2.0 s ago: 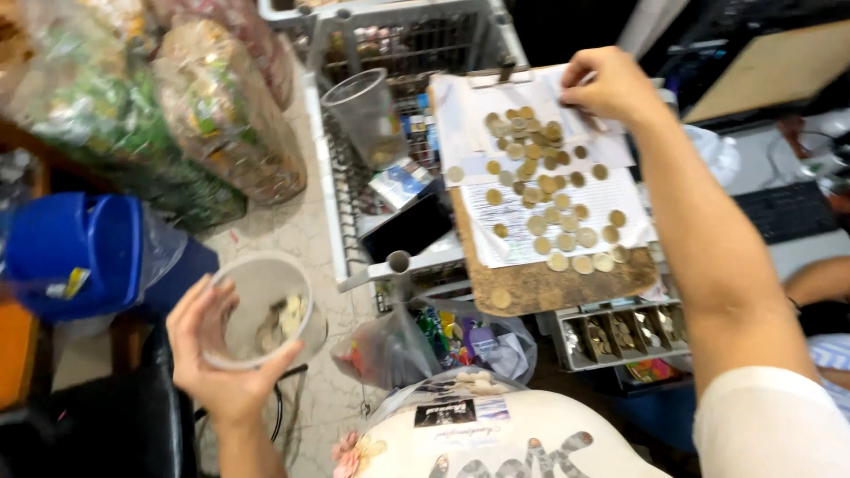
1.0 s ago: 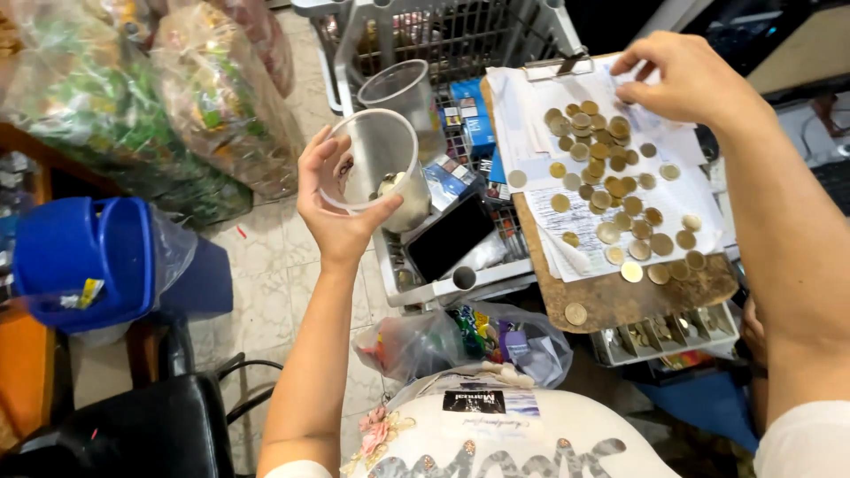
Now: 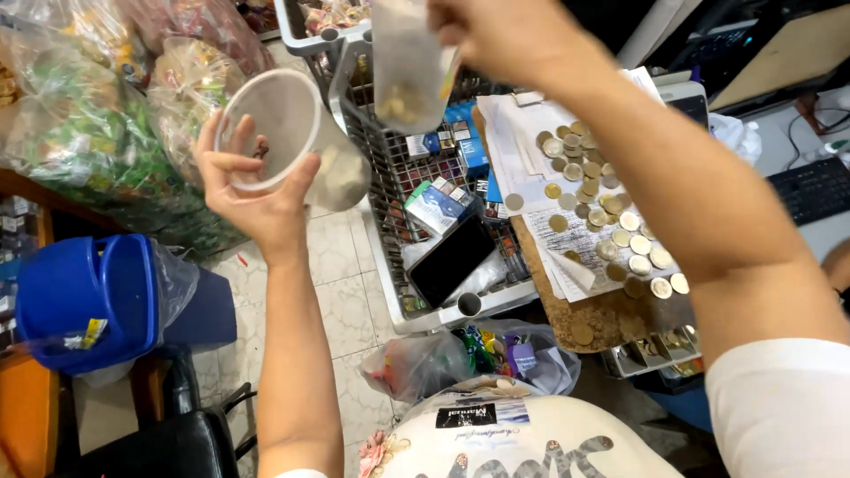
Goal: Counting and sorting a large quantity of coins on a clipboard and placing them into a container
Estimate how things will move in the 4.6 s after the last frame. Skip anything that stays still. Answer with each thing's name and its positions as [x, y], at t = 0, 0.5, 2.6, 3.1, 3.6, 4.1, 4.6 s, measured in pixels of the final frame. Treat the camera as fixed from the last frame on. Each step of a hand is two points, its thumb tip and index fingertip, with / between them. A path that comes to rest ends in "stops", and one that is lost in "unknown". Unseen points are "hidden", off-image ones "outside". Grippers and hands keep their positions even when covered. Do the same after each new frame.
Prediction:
plain clear plastic cup with coins: [290, 141] [413, 140] hidden [445, 142] stops
clear plastic cup with colorful label: [412, 64] [770, 128] hidden [416, 211] stops
left hand: [307, 152]/[261, 164] [419, 157]/[385, 162] unknown
right hand: [451, 40]/[439, 40] outside unknown

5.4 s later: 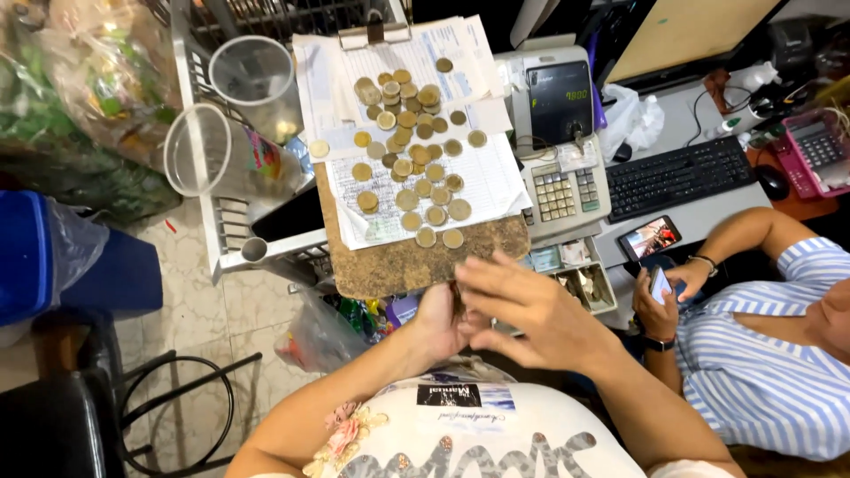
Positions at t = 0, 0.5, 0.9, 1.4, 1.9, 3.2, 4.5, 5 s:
spread of loose coins: [412, 149] [412, 149] [412, 149] [404, 139] [417, 137] [418, 142] [418, 142] [396, 124]
handful of two-tone coins: [462, 313] [451, 301] [414, 300] [325, 337] [235, 359] hidden hidden hidden
left hand: [473, 271]/[486, 277] [459, 274]/[474, 282] [422, 295]/[425, 287] [313, 313]/[328, 317] [222, 346]/[230, 342] [375, 173]/[375, 145] [383, 297]/[394, 324] [378, 300]/[380, 328]
right hand: [468, 344]/[458, 303] [423, 267]/[415, 251] [401, 246]/[396, 232] [421, 183]/[424, 142] [456, 103]/[434, 82] [627, 245]/[622, 226] [361, 375]/[341, 330] [385, 220]/[393, 172]

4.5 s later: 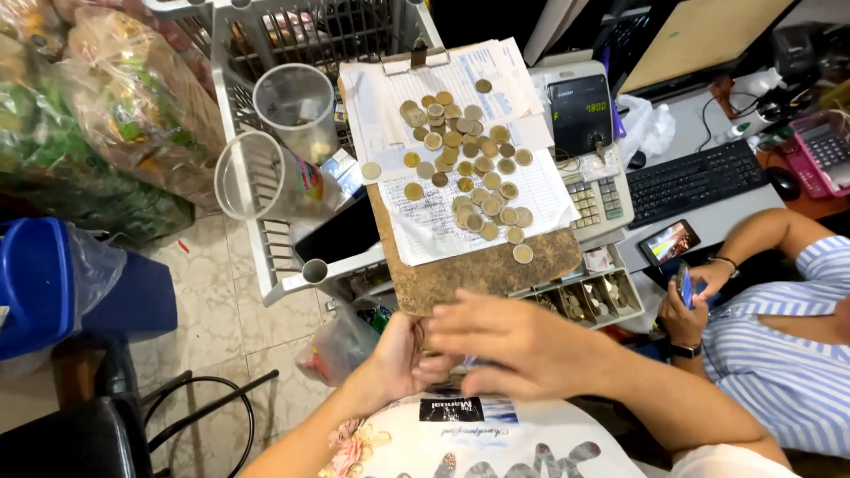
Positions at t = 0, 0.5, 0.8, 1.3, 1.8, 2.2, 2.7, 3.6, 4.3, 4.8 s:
clear plastic cup with colorful label: [272, 179] [272, 179] [272, 179] [272, 179] [264, 192] [264, 200] [272, 188] stops
spread of loose coins: [467, 162] [451, 147] [451, 141] [457, 152] stops
left hand: [442, 314]/[457, 340] [440, 317]/[447, 345] [441, 313]/[451, 332] [443, 321]/[454, 332] [364, 317]/[375, 342] [310, 324]/[318, 348] [350, 321]/[353, 345] [428, 323]/[441, 342] [427, 322]/[440, 340] [444, 317]/[456, 350]
right hand: [459, 391]/[427, 348] [456, 239]/[457, 193] [436, 244]/[432, 201] [418, 356]/[382, 346] [298, 198]/[298, 201] [286, 198]/[303, 206] [338, 87]/[329, 73] [436, 358]/[417, 337] [455, 229]/[447, 187] [456, 299]/[430, 263]

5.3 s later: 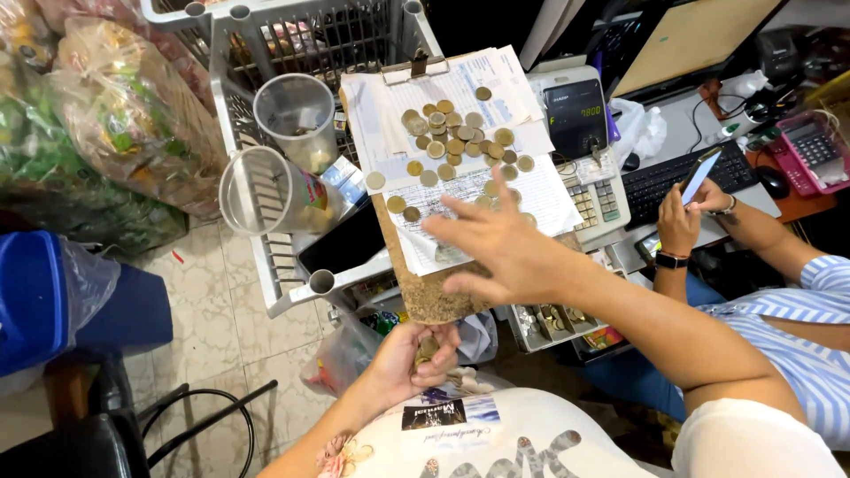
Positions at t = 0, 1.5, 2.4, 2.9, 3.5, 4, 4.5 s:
clear plastic cup with colorful label: [278, 195] [278, 195] [278, 195] [278, 195] [278, 195] [275, 189] [100, 209]
handful of gold coins: [426, 349] [438, 344] hidden hidden hidden [441, 267] [441, 267]
left hand: [443, 324]/[454, 343] [444, 307]/[485, 318] [415, 332]/[397, 382] [485, 213]/[464, 229] [472, 232]/[473, 213] [305, 221]/[270, 205] [163, 239]/[98, 282]
right hand: [444, 286]/[417, 226] [455, 303]/[411, 260] [480, 339]/[465, 266] [459, 370]/[435, 321] [514, 279]/[504, 257] [467, 308]/[455, 278] [481, 322]/[475, 286]

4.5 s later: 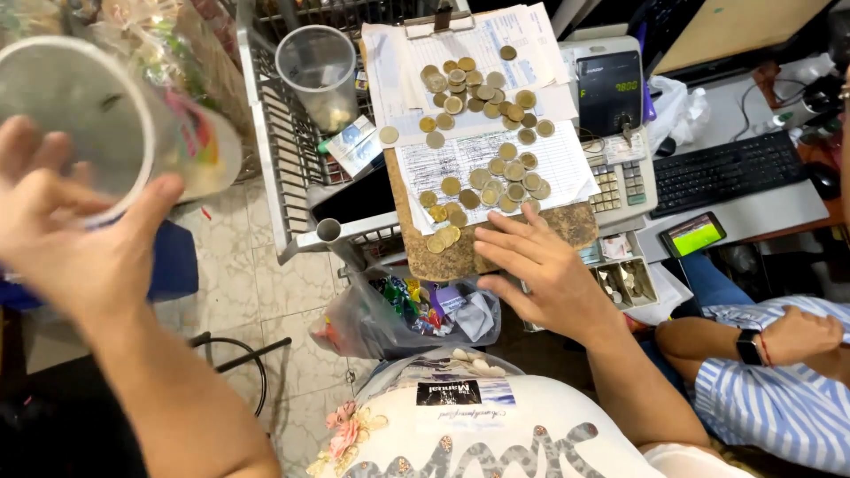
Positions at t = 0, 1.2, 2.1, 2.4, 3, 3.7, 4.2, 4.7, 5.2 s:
clear plastic cup with colorful label: [113, 137] [445, 310] [450, 304] [454, 309] stops
spread of loose coins: [481, 139] [481, 139] [481, 139] [481, 139] [481, 139] [459, 95] [480, 108] [480, 108] [514, 117]
left hand: [171, 172]/[110, 207] [471, 348]/[422, 251] [468, 348]/[427, 254] [469, 353]/[421, 255] [470, 355]/[425, 255] [461, 357]/[424, 259] [460, 360]/[421, 256] stops
right hand: [476, 286]/[473, 249] [461, 349]/[434, 270] [473, 319]/[450, 280] [436, 278]/[429, 220] [450, 312]/[438, 240] [448, 184]/[442, 138] [433, 238]/[416, 190] [454, 107]/[454, 61] [432, 172]/[425, 134]

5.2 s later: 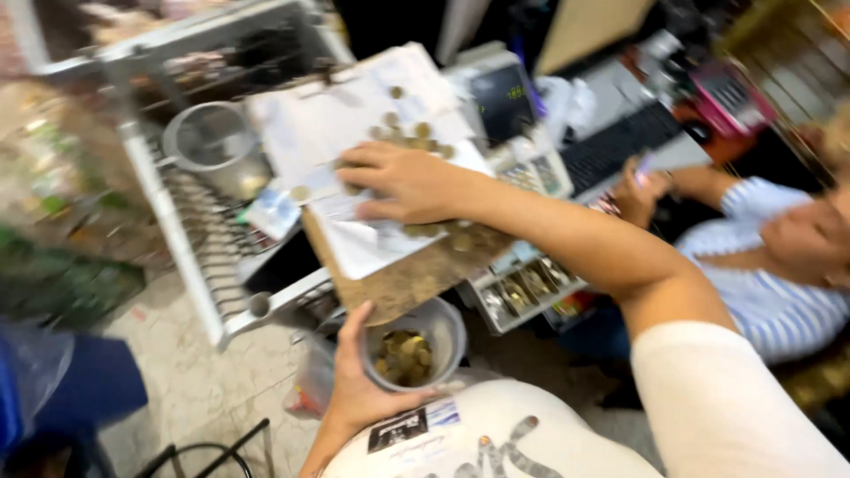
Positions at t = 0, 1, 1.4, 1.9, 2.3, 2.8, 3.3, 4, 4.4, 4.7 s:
spread of loose coins: [405, 159] [429, 180] [402, 176] [402, 176] [402, 176] [402, 176] [402, 176] [382, 172] [384, 178] [394, 157]
right hand: [355, 219]/[340, 184] [403, 272]/[375, 255] [405, 285]/[395, 251] [396, 295]/[383, 256] [388, 284]/[388, 235] [381, 301]/[371, 256] [404, 355]/[368, 313] [367, 215]/[355, 183] [357, 224]/[353, 185] [364, 288]/[343, 260]

